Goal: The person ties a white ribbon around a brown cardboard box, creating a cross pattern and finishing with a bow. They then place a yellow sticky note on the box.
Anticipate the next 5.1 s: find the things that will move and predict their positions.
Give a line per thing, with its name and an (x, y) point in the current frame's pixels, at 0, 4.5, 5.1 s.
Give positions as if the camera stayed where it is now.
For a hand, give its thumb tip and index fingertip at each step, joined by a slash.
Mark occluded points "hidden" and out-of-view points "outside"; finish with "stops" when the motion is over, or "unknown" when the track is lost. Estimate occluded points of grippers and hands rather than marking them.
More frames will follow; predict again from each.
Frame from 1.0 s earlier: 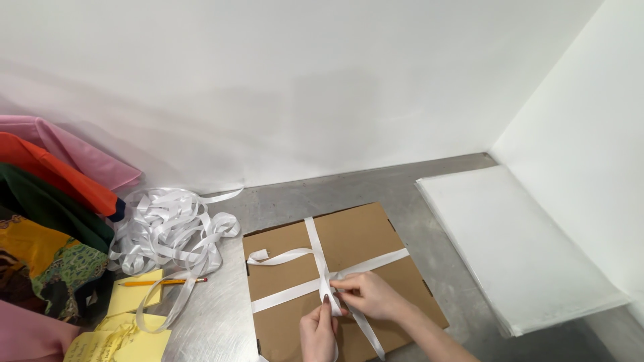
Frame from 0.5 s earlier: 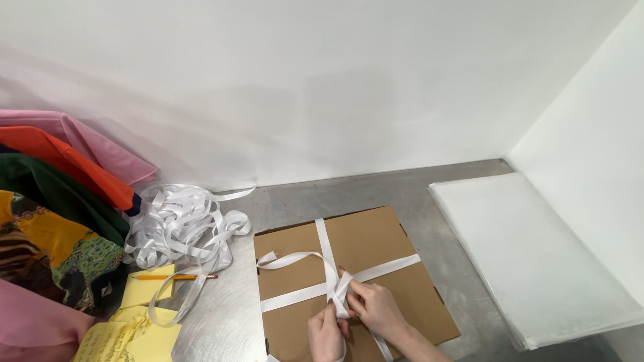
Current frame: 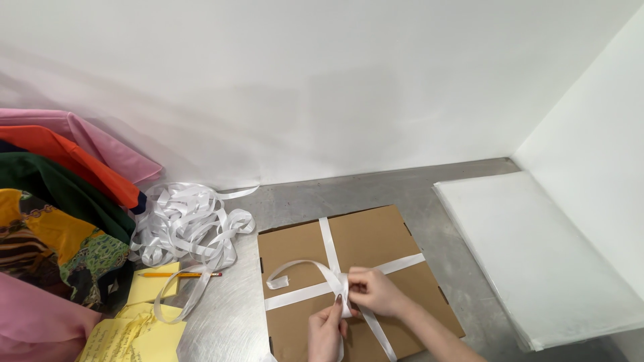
white ribbon length: (340, 287) (354, 289) (355, 287)
left hand: (339, 297)/(357, 315) outside (356, 311)/(355, 303)
right hand: (350, 294)/(348, 299) (356, 317)/(364, 328) (360, 292)/(359, 296)

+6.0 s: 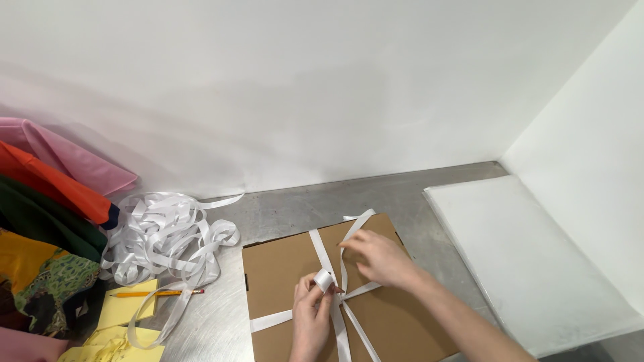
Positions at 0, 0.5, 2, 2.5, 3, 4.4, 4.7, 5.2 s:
left hand: (329, 288)/(340, 290) (330, 286)/(338, 295) (328, 282)/(340, 294) (315, 293)/(326, 308) (328, 317)/(333, 327) (315, 297)/(319, 298) (322, 299)/(322, 302) (313, 299)/(319, 284)
right hand: (362, 262)/(339, 247) (353, 268)/(357, 269) (333, 283)/(339, 294) (334, 271)/(340, 290) (335, 270)/(339, 279) (327, 298)/(325, 285) (324, 271)/(336, 285) (330, 286)/(326, 300)

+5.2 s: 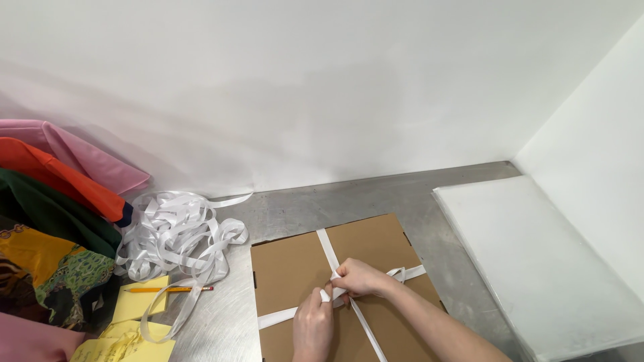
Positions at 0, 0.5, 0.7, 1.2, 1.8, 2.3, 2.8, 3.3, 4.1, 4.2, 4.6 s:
left hand: (321, 298)/(327, 284) (334, 295)/(337, 306) (336, 291)/(331, 310) (337, 293)/(334, 310) (319, 306)/(329, 315) (326, 327)/(322, 340) (325, 331)/(318, 346) (310, 335)/(297, 319) (378, 359)/outside outside outside
right hand: (338, 285)/(334, 299) (318, 275)/(323, 278) (313, 276)/(320, 279) (349, 313)/(354, 300) (359, 294)/(373, 299) (374, 265)/(384, 271) (366, 256)/(375, 264) (379, 238)/(381, 242) (348, 238)/(351, 211) (382, 265)/(384, 238) (443, 361)/(460, 313)

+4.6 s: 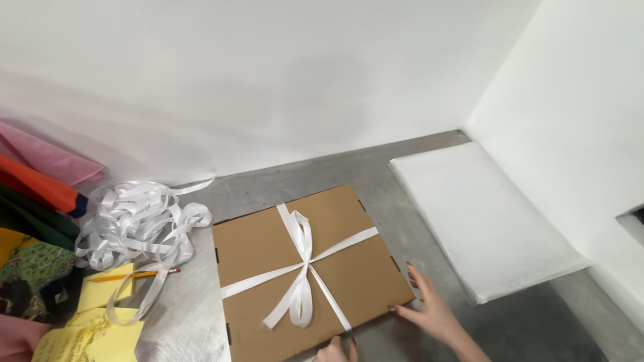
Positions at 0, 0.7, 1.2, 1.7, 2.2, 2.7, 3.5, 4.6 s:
brown cardboard box: (307, 267) (307, 267) (307, 267) (307, 267) (307, 267) (307, 267) (298, 273) (294, 274)
white ribbon length: (307, 263) (306, 263) (306, 265) (307, 266) (305, 269) (306, 268) (298, 266) (291, 262)
left hand: (353, 341)/(343, 342) (354, 343)/(349, 337) (351, 347)/(344, 335) (342, 347)/(340, 341) (341, 334)/(348, 330) (340, 320)/(343, 343) (321, 325)/(321, 343) (327, 353)/(326, 338)
right hand: (392, 307)/(408, 266) (366, 329)/(370, 311) (334, 323)/(342, 323) (340, 321)/(341, 324) (340, 320)/(341, 326) (375, 319)/(390, 277) (380, 314)/(380, 260) (318, 325)/(324, 319)

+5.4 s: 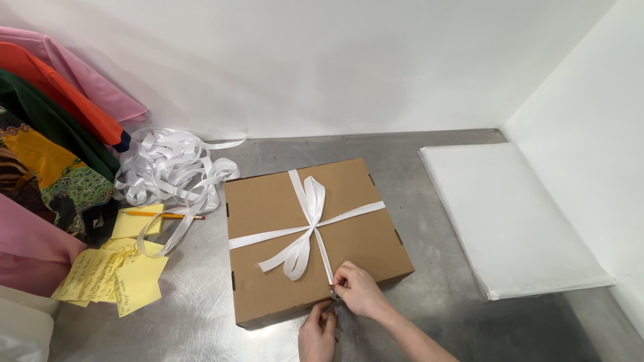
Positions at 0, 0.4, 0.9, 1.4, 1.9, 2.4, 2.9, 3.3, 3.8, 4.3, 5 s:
white ribbon length: (313, 227) (313, 227) (313, 228) (313, 228) (313, 229) (310, 232) (310, 232) (309, 232) (309, 233) (309, 223) (302, 221)
left hand: (331, 314)/(331, 304) (333, 314)/(334, 303) (330, 316)/(335, 303) (328, 314)/(334, 303) (327, 314)/(332, 304) (327, 322)/(329, 307) (320, 317)/(325, 298) (331, 306)/(336, 302) (332, 298)/(329, 313) (332, 284)/(334, 300) (319, 285)/(316, 304)
right hand: (335, 287)/(338, 290) (340, 285)/(341, 289) (331, 283)/(337, 286) (333, 284)/(338, 292) (331, 283)/(339, 290) (328, 288)/(332, 298) (331, 286)/(329, 295) (330, 288)/(325, 295) (413, 265)/(410, 263) (403, 263)/(397, 269) (395, 250)/(394, 261)

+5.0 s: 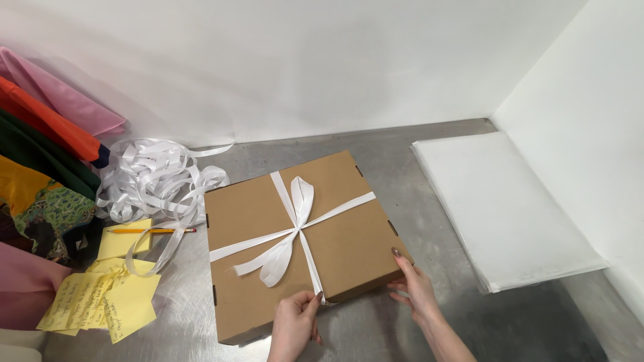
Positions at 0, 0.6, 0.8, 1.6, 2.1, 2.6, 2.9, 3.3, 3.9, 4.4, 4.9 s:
brown cardboard box: (301, 240) (297, 248) (298, 247) (287, 253) (288, 256) (290, 257) (293, 256) (291, 247) stops
white ribbon length: (298, 229) (295, 235) (294, 233) (284, 236) (284, 238) (287, 241) stops
left hand: (321, 295)/(319, 316) (310, 304)/(316, 321) (297, 306)/(303, 302) (319, 324)/(312, 328) (307, 329)/(304, 337) (297, 333)/(298, 341) (304, 341)/(297, 350) (271, 318)/(272, 312) (245, 305)/(203, 293) (126, 330)/(104, 351) (136, 326)/(132, 333)
right hand: (396, 253)/(395, 263) (392, 260)/(387, 274) (392, 260)/(388, 275) (382, 272)/(376, 288) (381, 274)/(379, 288) (383, 274)/(378, 288) (387, 278)/(382, 286) (378, 280)/(402, 260) (290, 279)/(297, 245) (229, 283)/(226, 265) (220, 288)/(216, 270)

